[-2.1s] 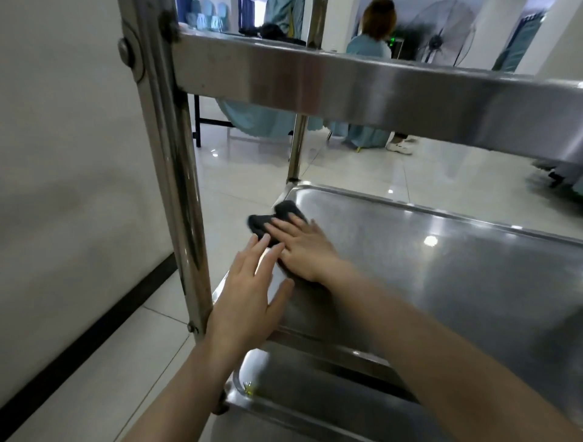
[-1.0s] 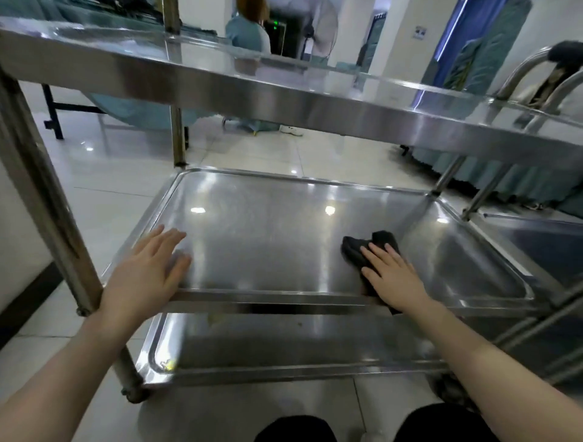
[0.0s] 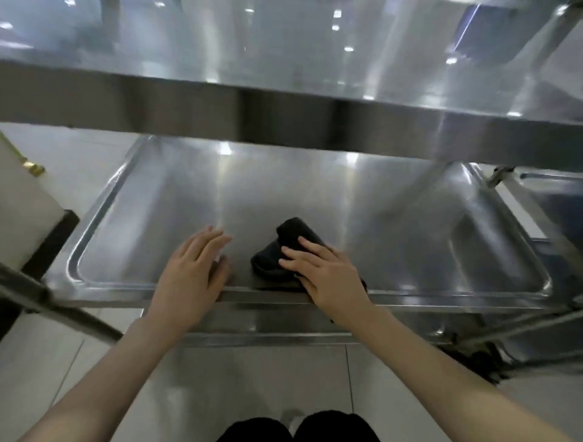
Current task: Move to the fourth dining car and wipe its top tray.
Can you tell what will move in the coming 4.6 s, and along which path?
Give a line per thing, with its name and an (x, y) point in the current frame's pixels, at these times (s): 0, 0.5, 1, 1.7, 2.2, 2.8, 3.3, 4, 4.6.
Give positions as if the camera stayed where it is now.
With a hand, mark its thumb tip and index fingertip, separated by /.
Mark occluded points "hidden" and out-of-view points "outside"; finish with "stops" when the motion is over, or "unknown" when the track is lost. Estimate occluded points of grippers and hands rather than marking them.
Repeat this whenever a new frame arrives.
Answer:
dark grey cloth: (293, 256) (245, 287) hidden outside outside outside outside outside outside
left hand: (228, 261)/(228, 240) outside/(22, 267) unknown
right hand: (296, 275)/(284, 263) (272, 337)/(222, 306) unknown

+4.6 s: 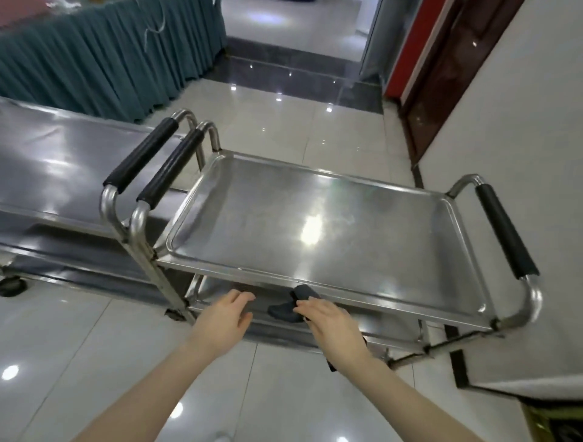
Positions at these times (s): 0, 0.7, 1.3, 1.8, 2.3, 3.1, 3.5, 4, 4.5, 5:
dark grey cloth: (303, 310) (272, 312) (276, 279) (261, 279) (238, 281) (209, 285) (218, 250) (218, 250) (255, 288) (272, 310)
left hand: (250, 313)/(253, 296) (237, 307)/(237, 295) (229, 313)/(220, 298) (226, 316)/(211, 297) (223, 317)/(211, 298) (212, 315)/(197, 293) (212, 314)/(197, 294) (213, 314)/(200, 293) (226, 314)/(224, 296) (247, 312)/(253, 296)
right hand: (310, 333)/(297, 318) (278, 325)/(269, 317) (272, 285)/(271, 271) (258, 286)/(254, 273) (239, 287)/(234, 276) (210, 293)/(202, 283) (214, 254)/(212, 243) (213, 257)/(211, 245) (256, 295)/(251, 282) (275, 321)/(269, 308)

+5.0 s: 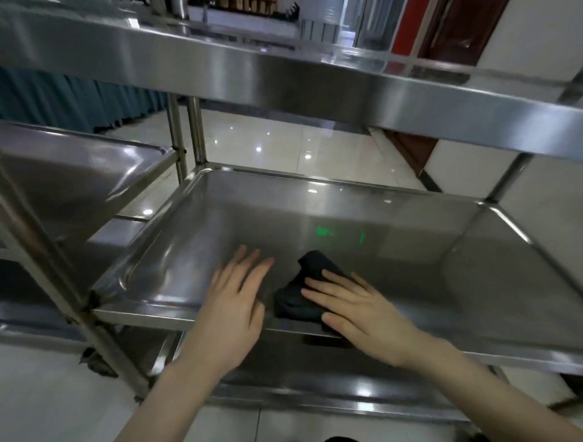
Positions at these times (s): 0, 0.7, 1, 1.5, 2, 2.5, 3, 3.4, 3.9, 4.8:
dark grey cloth: (312, 291) (409, 268) (420, 285) (457, 239) (509, 302) (532, 295) (532, 253) (558, 266) (542, 260) (532, 323)
left hand: (255, 300)/(268, 261) (369, 293)/(364, 261) (370, 296)/(369, 267) (429, 307)/(426, 276) (477, 315)/(471, 282) (478, 309)/(474, 287) (492, 321)/(482, 293) (492, 323)/(482, 300) (486, 325)/(484, 307) (444, 319)/(433, 295)
right hand: (324, 312)/(303, 288) (407, 277)/(397, 255) (422, 303)/(406, 278) (442, 242)/(438, 228) (506, 317)/(487, 288) (534, 312)/(514, 286) (519, 257)/(512, 241) (543, 269)/(539, 253) (532, 264)/(527, 247) (527, 335)/(512, 316)

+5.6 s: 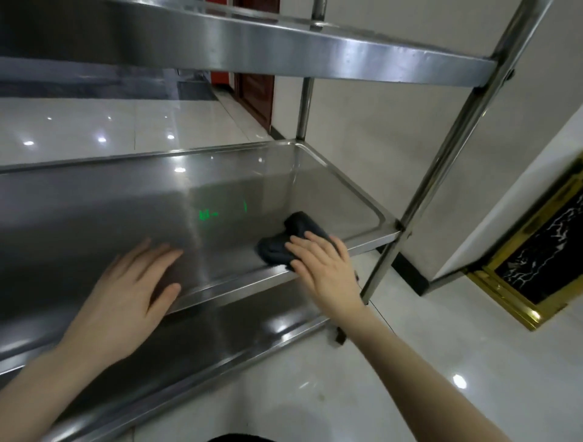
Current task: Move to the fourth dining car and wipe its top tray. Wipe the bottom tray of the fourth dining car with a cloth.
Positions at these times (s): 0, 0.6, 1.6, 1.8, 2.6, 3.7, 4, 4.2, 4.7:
dark grey cloth: (296, 244) (230, 264) outside (0, 325) outside outside (64, 423) (58, 430) (18, 426)
left hand: (175, 283)/(175, 257) (78, 331)/(74, 300) outside outside outside outside outside outside outside
right hand: (295, 260)/(292, 246) (229, 284)/(227, 267) outside outside outside outside (87, 432)/(56, 435) outside/(44, 438) outside/(7, 432)

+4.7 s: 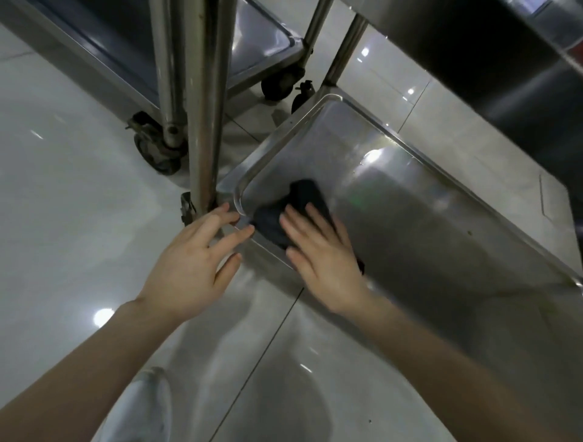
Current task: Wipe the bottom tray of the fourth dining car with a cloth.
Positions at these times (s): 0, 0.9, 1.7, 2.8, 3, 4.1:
dark grey cloth: (299, 219) (294, 148) (337, 259) (385, 294) (398, 256) (452, 338)
left hand: (239, 252)/(247, 229) (218, 254)/(237, 229) (297, 221)/(297, 191) (288, 212)/(291, 184) (363, 262)/(367, 232) (416, 306)/(433, 285)
right hand: (291, 244)/(287, 214) (275, 152)/(279, 130) (330, 290)/(321, 259) (375, 325)/(371, 291) (388, 271)/(386, 245) (443, 357)/(435, 324)

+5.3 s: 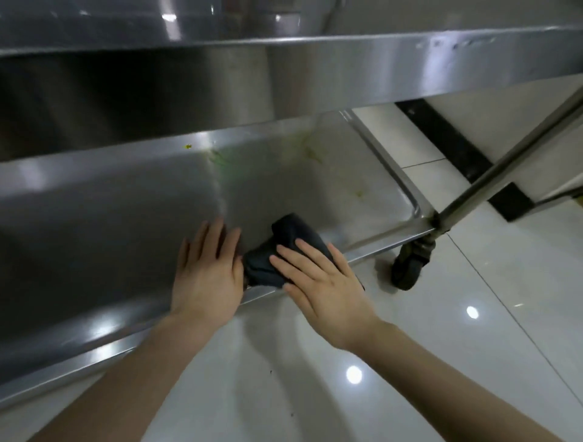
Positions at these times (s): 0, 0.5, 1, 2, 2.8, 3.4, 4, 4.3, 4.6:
dark grey cloth: (291, 256) (322, 216) (334, 163) (371, 165) (289, 188) (299, 236) (238, 264) (307, 222) (187, 228)
left hand: (234, 260)/(229, 238) (248, 259)/(239, 235) (252, 259)/(242, 233) (251, 256)/(242, 232) (249, 256)/(238, 236) (236, 254)/(234, 238) (149, 301)/(154, 272) (102, 315)/(113, 280) (90, 320)/(97, 280)
right hand: (288, 285)/(277, 260) (314, 238)/(304, 215) (319, 175)/(317, 156) (351, 168)/(355, 149) (279, 205)/(271, 184) (289, 258)/(287, 231) (233, 289)/(225, 261) (302, 241)/(298, 215) (180, 253)/(172, 225)

